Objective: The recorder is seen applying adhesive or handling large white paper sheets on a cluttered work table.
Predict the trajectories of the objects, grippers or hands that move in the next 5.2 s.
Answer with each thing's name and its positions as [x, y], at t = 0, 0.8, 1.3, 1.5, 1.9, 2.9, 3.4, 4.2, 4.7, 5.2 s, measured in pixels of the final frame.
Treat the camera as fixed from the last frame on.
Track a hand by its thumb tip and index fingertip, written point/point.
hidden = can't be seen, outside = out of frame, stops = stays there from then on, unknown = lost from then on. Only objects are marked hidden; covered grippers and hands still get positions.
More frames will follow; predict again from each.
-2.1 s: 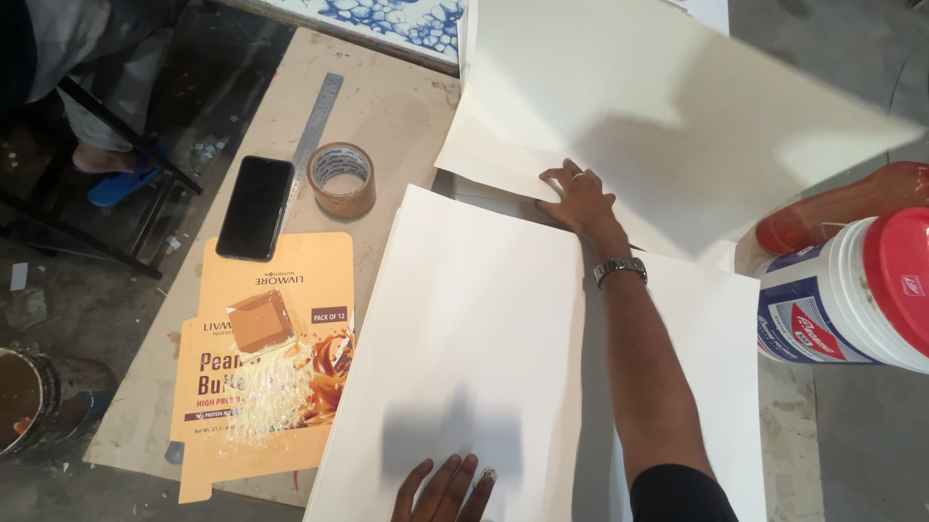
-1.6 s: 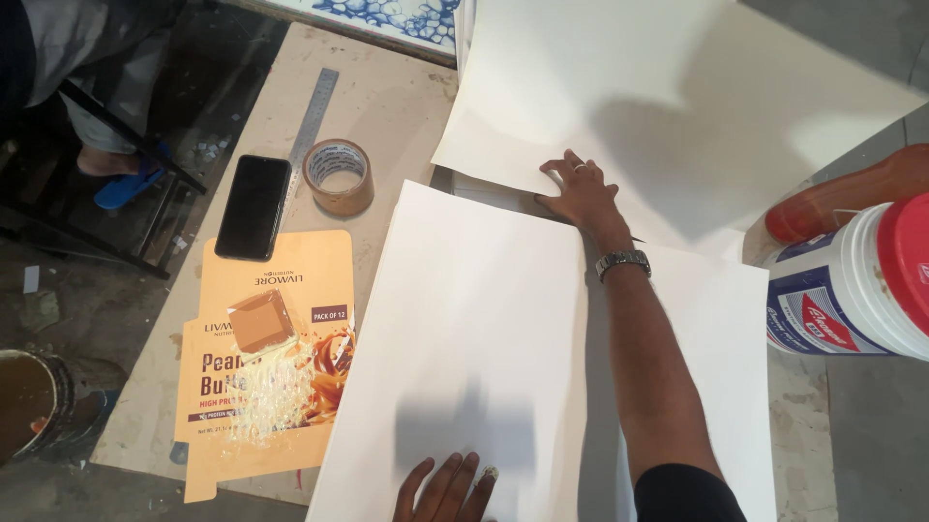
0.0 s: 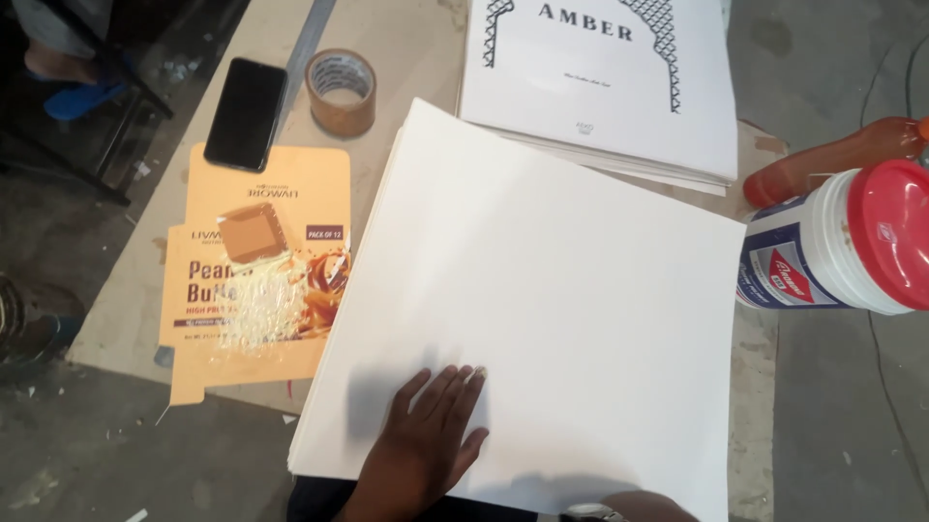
left hand: [483, 439]/[475, 378] [360, 364]/[329, 315] [312, 297]/[292, 262] [312, 299]/[293, 272] [290, 343]/[290, 314] [228, 364]/[237, 334] [197, 383]/[186, 363] [403, 158]/[415, 125] [428, 140]/[438, 122] [412, 148]/[425, 137]
right hand: [543, 509]/[510, 483] [479, 285]/[479, 261] [477, 288]/[479, 262] [477, 288]/[479, 262] [469, 295]/[481, 250] [468, 294]/[482, 250] [469, 293]/[481, 249] [468, 310]/[484, 260] stops

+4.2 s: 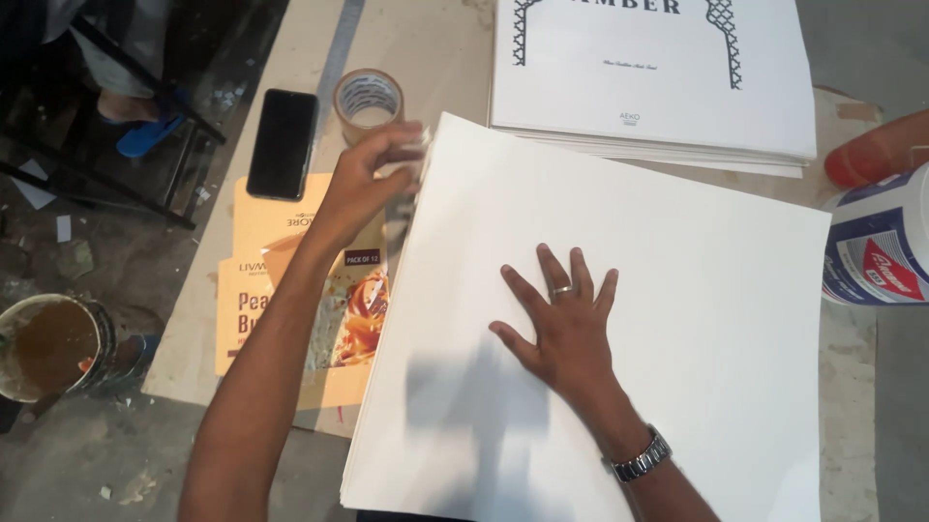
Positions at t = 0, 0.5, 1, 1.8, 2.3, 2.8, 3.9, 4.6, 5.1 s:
left hand: [413, 171]/[423, 134] [442, 146]/[451, 124] [425, 156]/[439, 143] [433, 140]/[446, 124] [426, 166]/[439, 155] [393, 280]/[412, 270] [339, 487]/[361, 468] [316, 490]/[348, 458] [428, 158]/[452, 130]

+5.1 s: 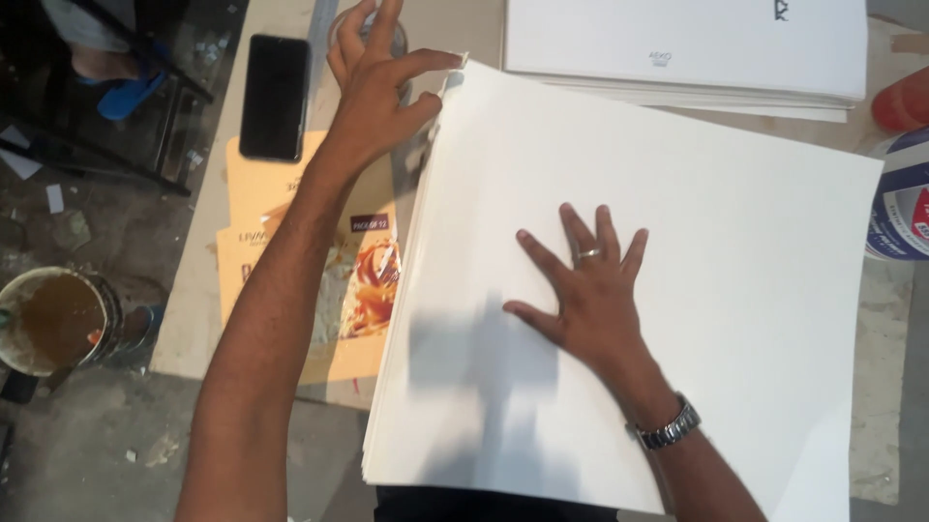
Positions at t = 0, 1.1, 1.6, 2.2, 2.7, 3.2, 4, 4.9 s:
large white sheet printed AMBER: [627, 297] [627, 297] [627, 297] [627, 297] [615, 297] [623, 268] [664, 3] outside
left hand: [425, 107]/[451, 73] [416, 232]/[429, 225] [377, 463]/[372, 467] [393, 503]/[385, 490] [474, 485]/[495, 400] [503, 516]/[489, 485] [501, 458]/[482, 421] [295, 383]/[277, 367]
right hand: [506, 309]/[522, 240] [511, 312]/[526, 238] [521, 305]/[538, 237] [504, 351]/[500, 320] [501, 498]/[521, 397] [551, 407]/[533, 357] [594, 87]/[624, 68] [591, 63]/[636, 55]

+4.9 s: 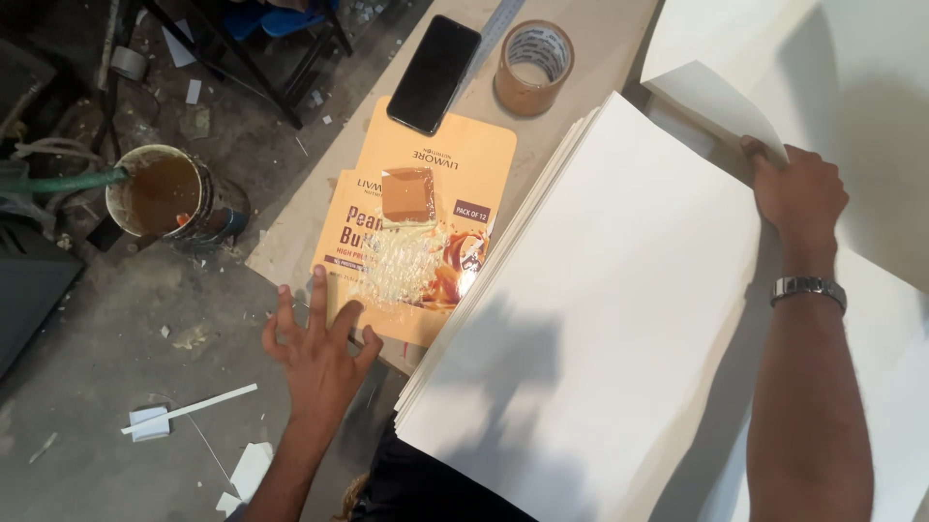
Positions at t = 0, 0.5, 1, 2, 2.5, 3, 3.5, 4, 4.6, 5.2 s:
large white sheet printed AMBER: [806, 101] [808, 113] [791, 93] [817, 77] [814, 85] stops
left hand: [363, 325]/[353, 305] [370, 326]/[328, 300] [372, 336]/[321, 276] [335, 309]/[336, 276] [327, 301]/[335, 272] [295, 306]/[326, 276] [327, 336]/[333, 302] [320, 358]/[312, 321] [333, 337]/[333, 309] [351, 221]/[368, 197]
right hand: [742, 145]/[784, 153] [745, 142]/[773, 156] [747, 132]/[752, 142] [772, 161]/[755, 156] [496, 181]/[488, 168] [471, 191]/[481, 191] [477, 186]/[481, 191] [478, 185]/[478, 189] [470, 179]/[485, 177] [467, 175]/[477, 151]

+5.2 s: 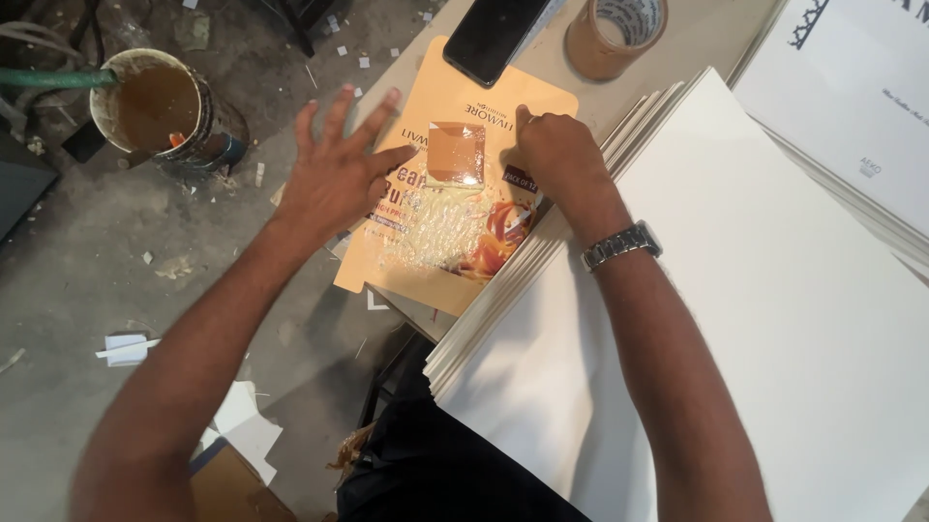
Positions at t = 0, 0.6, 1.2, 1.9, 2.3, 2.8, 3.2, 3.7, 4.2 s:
left hand: [385, 178]/[407, 154] [393, 167]/[398, 159] [358, 190]/[375, 172] [482, 355]/[456, 286] [532, 439]/[532, 362] [547, 420]/[549, 358] [508, 478]/[563, 393] [488, 471]/[558, 390] [638, 247]/[658, 160]
right hand: [516, 145]/[529, 119] [525, 139]/[529, 115] [524, 136]/[535, 144] [515, 156]/[516, 128] outside [693, 185]/[732, 149] [690, 160]/[746, 151] [712, 164]/[757, 145] [820, 166]/[840, 149]

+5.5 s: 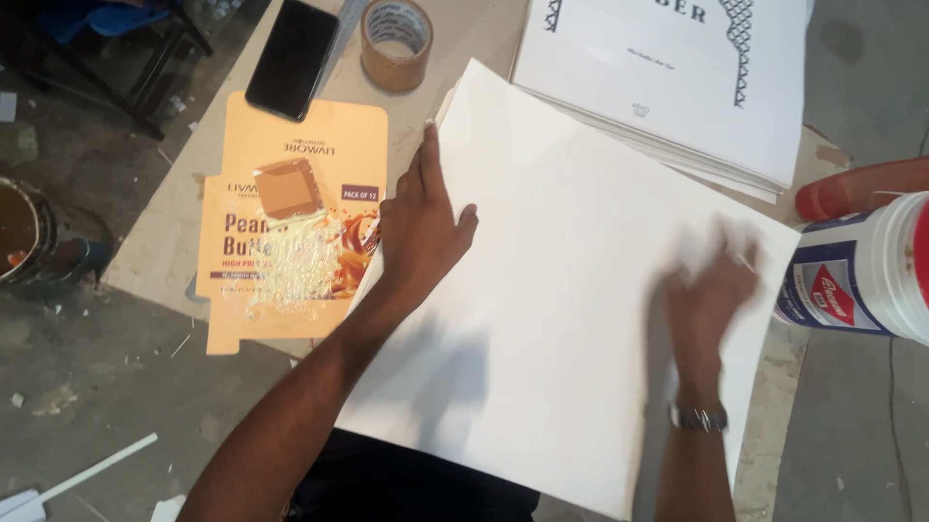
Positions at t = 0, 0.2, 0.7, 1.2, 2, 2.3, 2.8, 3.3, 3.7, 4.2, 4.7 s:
left hand: [471, 212]/[422, 126] [472, 212]/[424, 126] [354, 429]/[387, 341] [329, 399]/[391, 343] [311, 297]/[290, 257] [335, 277]/[317, 238] [321, 281]/[322, 257] [281, 260]/[302, 235] [466, 121]/[478, 90] [479, 104]/[492, 87] [472, 101]/[489, 91]
right hand: [675, 273]/[728, 232] [568, 151]/[597, 107] [542, 151]/[565, 121] [550, 149]/[572, 119] [551, 159]/[548, 149] [520, 182]/[546, 152] [518, 191]/[546, 155] [521, 189]/[552, 158] [518, 196]/[552, 158] [521, 204]/[552, 163] [520, 207]/[551, 167]

